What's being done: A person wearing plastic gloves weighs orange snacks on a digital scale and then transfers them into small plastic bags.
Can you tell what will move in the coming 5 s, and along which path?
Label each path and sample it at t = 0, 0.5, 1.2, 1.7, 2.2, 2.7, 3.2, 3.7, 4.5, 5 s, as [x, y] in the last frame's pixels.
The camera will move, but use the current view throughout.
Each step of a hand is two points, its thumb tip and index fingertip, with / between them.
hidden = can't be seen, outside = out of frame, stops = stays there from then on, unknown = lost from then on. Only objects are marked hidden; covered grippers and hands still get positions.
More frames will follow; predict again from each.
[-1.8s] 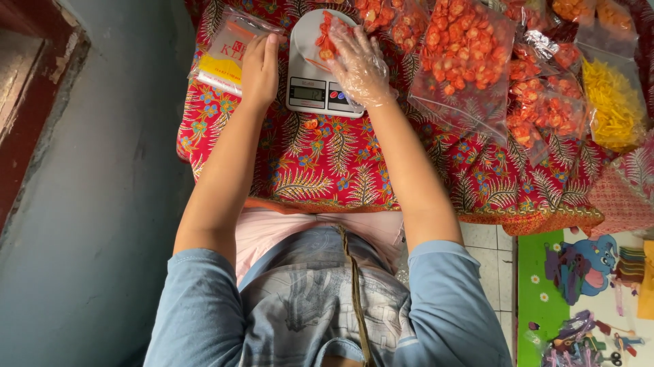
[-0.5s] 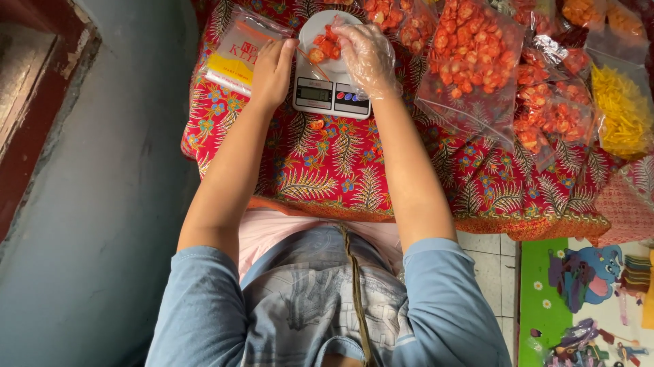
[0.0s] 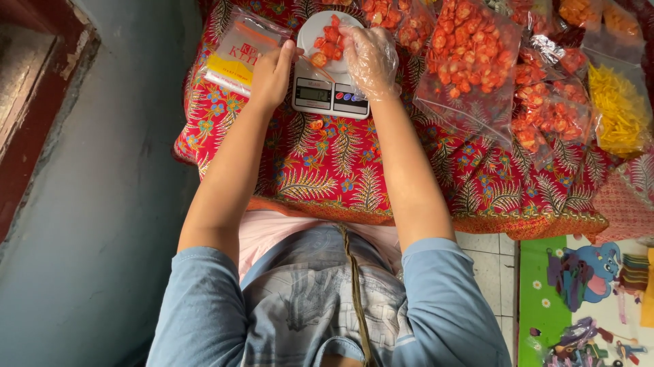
small clear zip bag of orange snacks: [327, 47] [326, 48] [330, 53] [341, 44] [341, 44] [337, 46] [335, 46] [335, 44] [339, 43] [346, 43]
left hand: [290, 44]/[301, 57] [295, 48]/[309, 64] [294, 48]/[307, 63] [261, 31]/[282, 26] [260, 32]/[283, 31] [263, 31]/[287, 33] [264, 32]/[288, 35] [269, 33]/[289, 37] [270, 35]/[289, 37] [304, 57]/[296, 34]
right hand: [348, 39]/[343, 32] [335, 44]/[332, 22] [331, 48]/[337, 36] [366, 29]/[366, 13] [362, 37]/[362, 24] [352, 44]/[345, 34] [343, 48]/[340, 27] [366, 51]/[349, 39] [358, 70]/[348, 56] [366, 32]/[363, 25]

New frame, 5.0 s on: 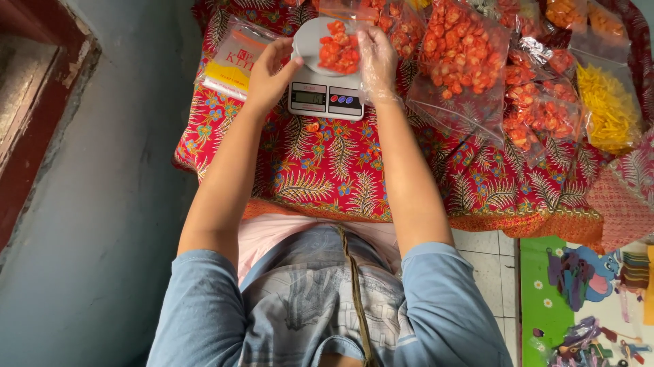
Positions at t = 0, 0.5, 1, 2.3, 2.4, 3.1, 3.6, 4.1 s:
small clear zip bag of orange snacks: [339, 48] [309, 50] [307, 47] [311, 53] [309, 51] [307, 51] [308, 50] [329, 55]
left hand: [298, 62]/[291, 41] [304, 71]/[297, 62] [298, 65]/[300, 49] [301, 66]/[303, 58] [298, 62]/[302, 56] [305, 67]/[300, 59] [296, 59]/[294, 38] [280, 50]/[282, 39]
right hand: [358, 36]/[355, 31] [321, 57]/[319, 41] [321, 60]/[318, 49] [322, 60]/[322, 53] [324, 61]/[322, 49] [315, 72]/[314, 57] [322, 65]/[321, 53] [354, 64]/[340, 47]

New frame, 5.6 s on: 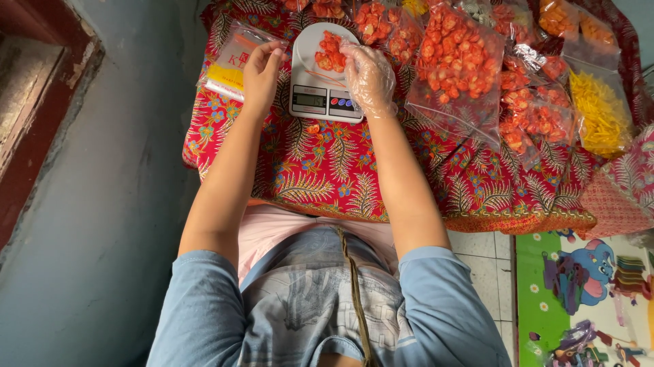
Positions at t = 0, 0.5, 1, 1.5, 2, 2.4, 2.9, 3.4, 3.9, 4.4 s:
left hand: [278, 52]/[280, 43] [278, 52]/[281, 44] [278, 52]/[281, 45] [278, 53]/[282, 47] [280, 54]/[284, 47] [281, 55]/[285, 49] [286, 58]/[289, 51] [292, 62]/[292, 54] [307, 82]/[307, 61] [320, 105]/[329, 89]
right hand: [350, 61]/[343, 51] [349, 64]/[342, 54] [346, 60]/[344, 41] [342, 61]/[341, 47] [366, 89]/[365, 71] [421, 133]/[420, 122] [457, 131]/[461, 115] [443, 105]/[448, 95] [446, 108]/[443, 107] [433, 123]/[429, 121]

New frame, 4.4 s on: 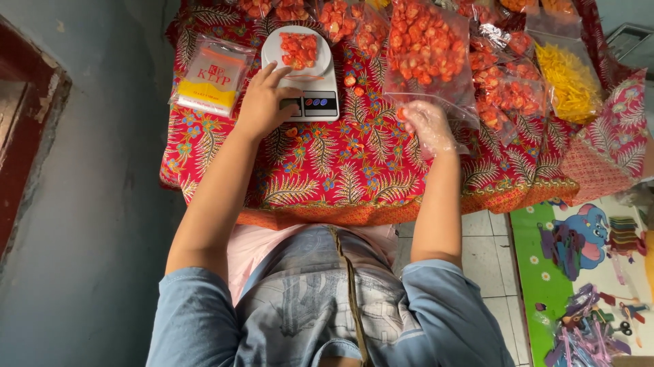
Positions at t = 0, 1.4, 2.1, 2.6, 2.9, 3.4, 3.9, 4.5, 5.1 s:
small handful of orange snacks: [405, 119] [305, 76] hidden hidden hidden hidden hidden hidden hidden
left hand: [292, 108]/[299, 92] [283, 98]/[298, 78] [270, 99]/[285, 69] [271, 98]/[283, 69] [272, 99]/[283, 70] [273, 100]/[283, 70] [271, 99]/[281, 76] [275, 99]/[285, 75] [276, 98]/[274, 66]
right hand: [405, 112]/[402, 111] [307, 86]/[312, 86] [320, 77]/[310, 68] [319, 82]/[310, 71] [320, 81]/[317, 52] [317, 86]/[312, 52] [321, 84]/[312, 76] [302, 100]/[297, 68] [319, 78]/[316, 76]

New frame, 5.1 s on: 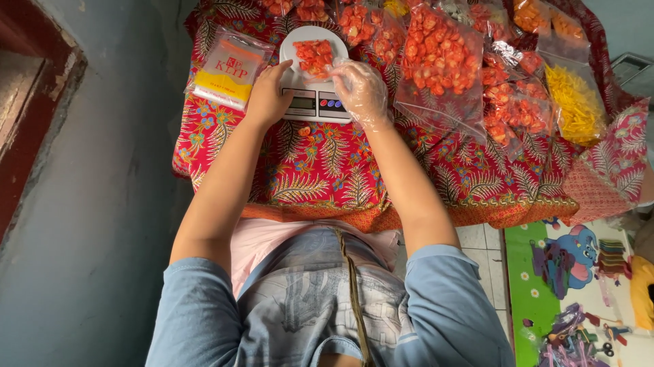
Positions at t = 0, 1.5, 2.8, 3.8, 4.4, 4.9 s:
small clear zip bag of orange snacks: [315, 60] [319, 75] [335, 66] [360, 50] [369, 47] [375, 41]
left hand: [289, 94]/[290, 61] [308, 87]/[308, 70] [309, 98]/[315, 85] [314, 104]/[318, 93] [266, 75]/[268, 60] [268, 75]/[272, 64]
right hand: [335, 77]/[333, 75] [321, 82]/[324, 84] [345, 77]/[347, 66] [365, 64]/[364, 60] [374, 64]/[375, 63] [380, 57]/[379, 56]

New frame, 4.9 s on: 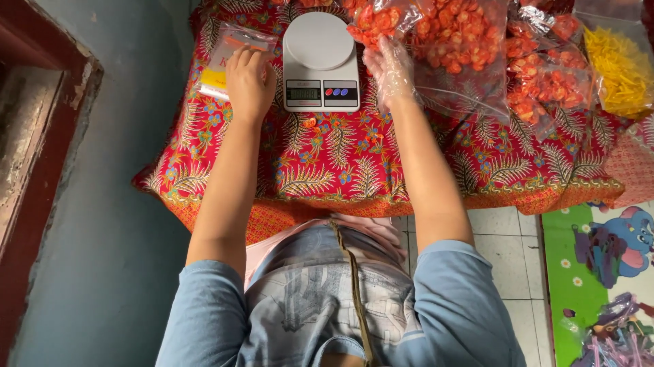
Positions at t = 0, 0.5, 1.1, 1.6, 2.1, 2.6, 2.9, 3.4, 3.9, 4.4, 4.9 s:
small clear zip bag of orange snacks: [376, 22] [368, 23] [327, 46] [323, 52] [324, 50] [324, 48] [322, 46] [327, 45] [327, 44] [318, 45] [319, 43]
left hand: [268, 67]/[270, 56] [271, 68]/[272, 59] [277, 75]/[277, 67] [277, 78]/[276, 69] [282, 83]/[283, 74] [266, 75]/[269, 65] [267, 76]/[269, 66] [268, 77]/[269, 66] [267, 75]/[269, 64] [267, 75]/[268, 64] [277, 77]/[281, 68]
right hand: [382, 40]/[382, 39] [374, 43]/[376, 39] [345, 48]/[341, 36] [334, 44]/[332, 34] [354, 69]/[334, 42] [347, 48]/[335, 29] [325, 61]/[319, 57] [339, 50]/[332, 32] [343, 49]/[338, 30] [329, 53]/[324, 31] [330, 59]/[329, 57]

